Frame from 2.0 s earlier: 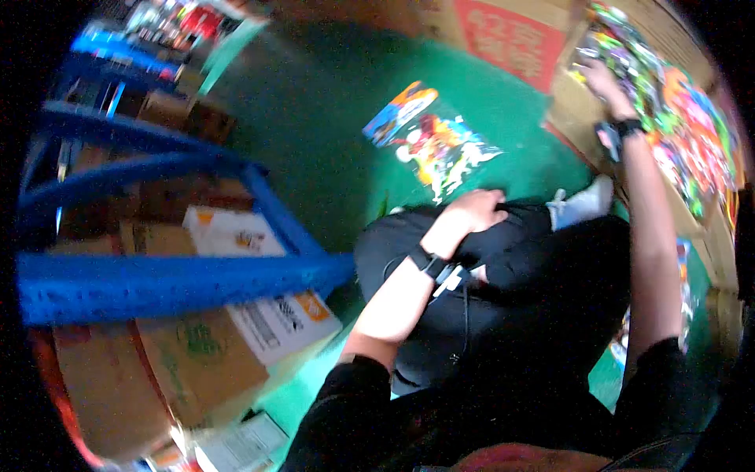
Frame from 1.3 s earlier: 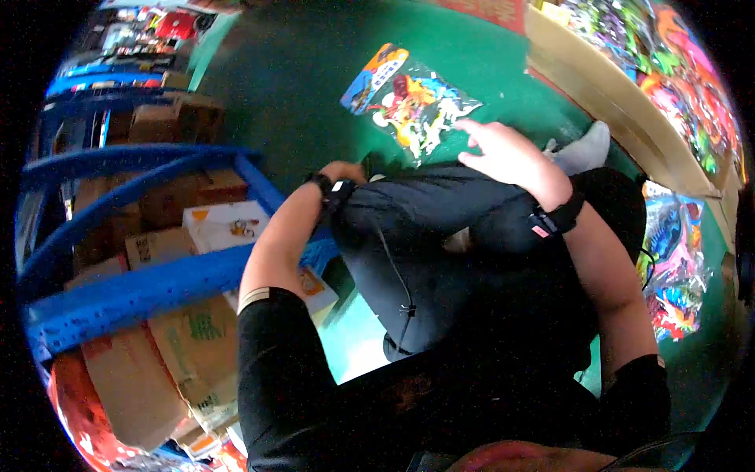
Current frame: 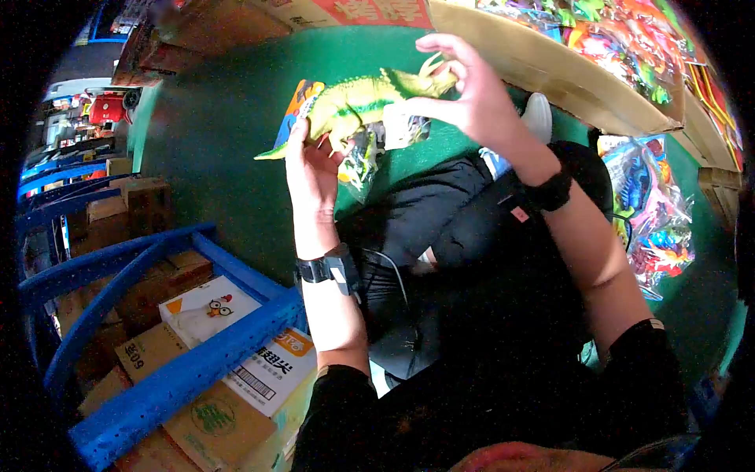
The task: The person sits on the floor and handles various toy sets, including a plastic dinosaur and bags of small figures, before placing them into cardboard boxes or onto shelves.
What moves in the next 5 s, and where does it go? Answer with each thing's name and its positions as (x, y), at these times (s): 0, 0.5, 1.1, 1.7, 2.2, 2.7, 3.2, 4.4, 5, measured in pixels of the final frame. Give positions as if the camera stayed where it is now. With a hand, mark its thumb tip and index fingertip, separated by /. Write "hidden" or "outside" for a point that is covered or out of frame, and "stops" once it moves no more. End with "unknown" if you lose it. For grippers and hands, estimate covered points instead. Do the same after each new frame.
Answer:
green toy triceratops with tag: (360, 101) (343, 109) (327, 106) (337, 117) (352, 133) (312, 133) stops
left hand: (300, 117)/(320, 105) (318, 135)/(322, 115) (297, 141)/(304, 114) (309, 127)/(323, 112) (326, 122)/(342, 117) (270, 158)/(292, 127) (264, 158)/(293, 128) (261, 155)/(285, 125) (273, 152)/(294, 123)
right hand: (413, 94)/(420, 49) (425, 108)/(418, 44) (396, 123)/(399, 126) (409, 102)/(420, 99) (430, 74)/(431, 87) (417, 96)/(416, 113) (416, 99)/(414, 115) (405, 117)/(405, 134) (416, 149)/(407, 161)

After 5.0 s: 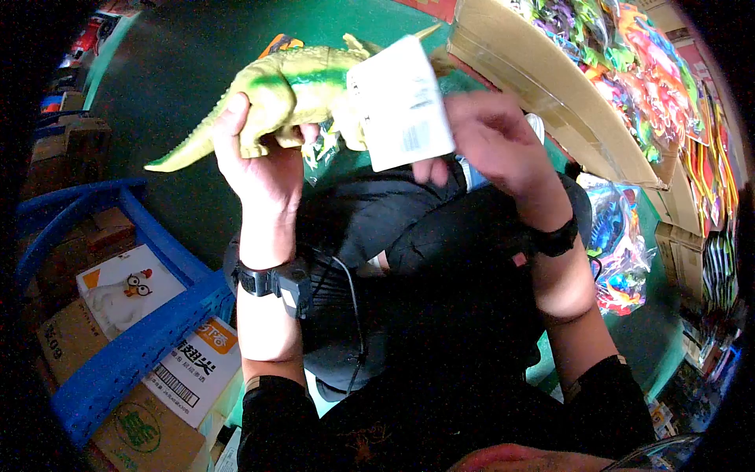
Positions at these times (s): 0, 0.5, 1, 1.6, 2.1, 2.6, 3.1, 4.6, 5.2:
green toy triceratops with tag: (304, 87) (322, 78) (348, 99) (349, 106) (343, 104) (345, 80) (612, 33) (539, 19) (548, 28)
small toy figure bag with blue-orange header: (319, 139) (319, 139) (319, 139) (319, 139) (319, 139) (319, 139) (319, 139) (319, 139) (379, 100)
left hand: (232, 98)/(272, 66) (231, 93)/(274, 60) (270, 100)/(300, 70) (265, 97)/(308, 72) (267, 90)/(315, 66) (246, 81)/(322, 42) (336, 70)/(382, 82) (298, 104)/(291, 115) (304, 117)/(300, 92)
right hand: (456, 146)/(426, 155) (444, 83)/(430, 111) (427, 131)/(437, 38) (438, 143)/(413, 66) (427, 136)/(417, 55) (466, 73)/(445, 47) (657, 80)/(662, 81) (603, 54)/(606, 49) (584, 65)/(591, 64)

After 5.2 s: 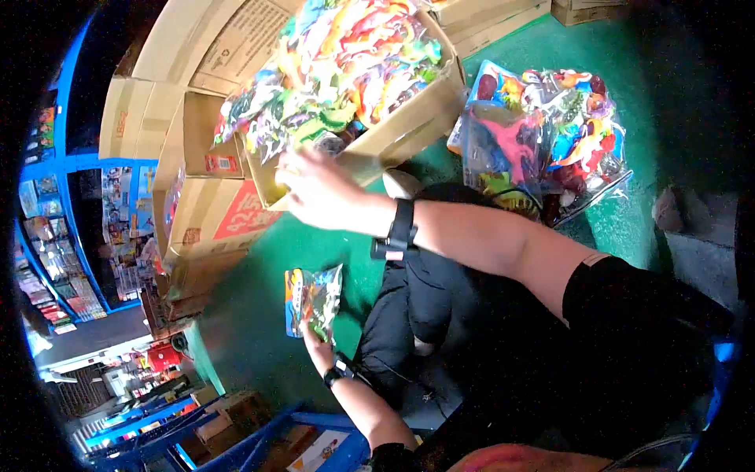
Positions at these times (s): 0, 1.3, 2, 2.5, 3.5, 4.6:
green toy triceratops with tag: (321, 124) (321, 124) (321, 124) (321, 124) (211, 167) hidden
small toy figure bag with blue-orange header: (314, 301) hidden (235, 116) stops
bag of blue, pink and yellow dinosaurs: (505, 139) (505, 139) (498, 160) (279, 271) (283, 321) (292, 309)

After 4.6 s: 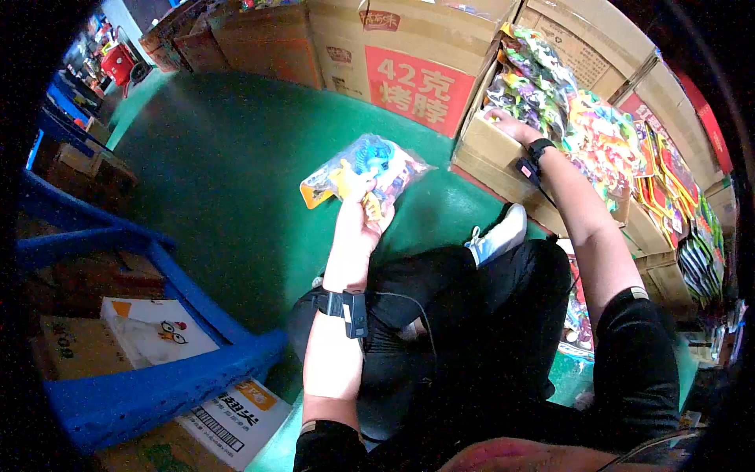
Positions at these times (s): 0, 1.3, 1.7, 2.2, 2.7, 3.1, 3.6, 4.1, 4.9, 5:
bag of blue, pink and yellow dinosaurs: (366, 172) hidden (407, 150) (404, 176) (418, 185) (418, 224) (436, 192) (481, 153) (520, 101) (519, 99)

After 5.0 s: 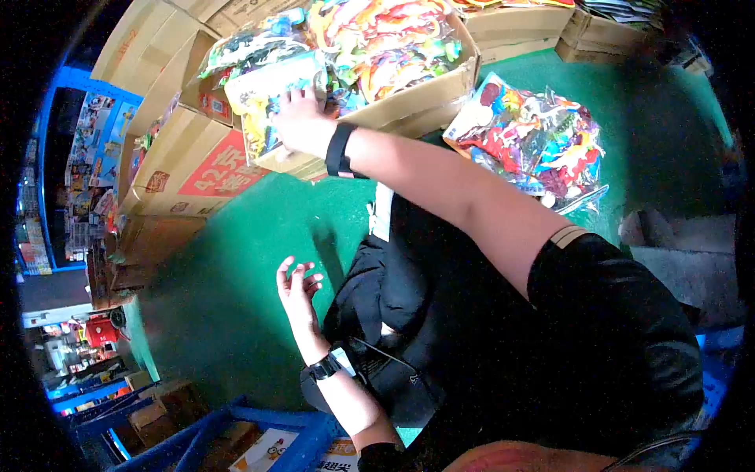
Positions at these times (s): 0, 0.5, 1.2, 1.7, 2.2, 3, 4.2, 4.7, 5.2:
bag of blue, pink and yellow dinosaurs: (278, 100) (283, 97) (304, 89) (299, 104) stops
bag of toys with red dinosaur: (527, 136) (527, 136) (527, 136) (527, 136) (501, 145) (418, 155) (248, 39) hidden hidden
left hand: (299, 263)/(292, 256) (313, 260)/(313, 252) (330, 272)/(311, 255) (353, 266)/(334, 242) (349, 271)/(343, 258) (377, 295)/(348, 242) (391, 244)/(388, 238) unknown
right hand: (285, 150)/(279, 113) (265, 118)/(256, 109) (267, 128)/(264, 118) (533, 137)/(545, 95) (502, 128)/(523, 121) (459, 199)/(446, 96) (224, 37)/(238, 20) unknown

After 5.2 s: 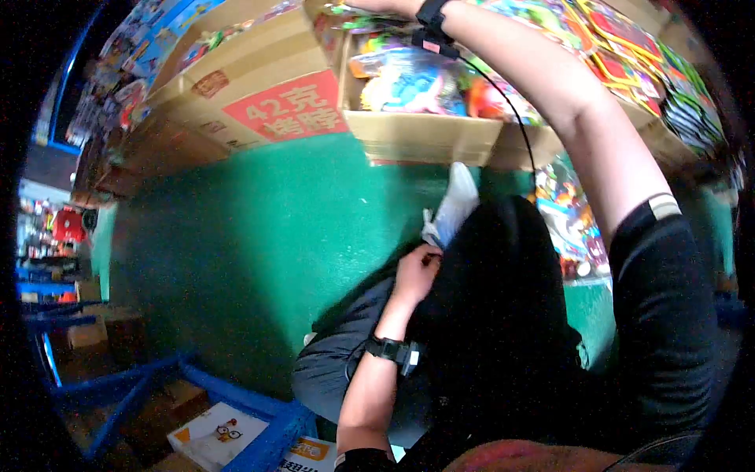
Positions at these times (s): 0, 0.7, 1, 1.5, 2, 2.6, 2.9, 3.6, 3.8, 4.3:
bag of orange, blue and red dinosaurs: (572, 218) (572, 218) (555, 191) (582, 200) (366, 229) (377, 221) (362, 221) outside outside outside

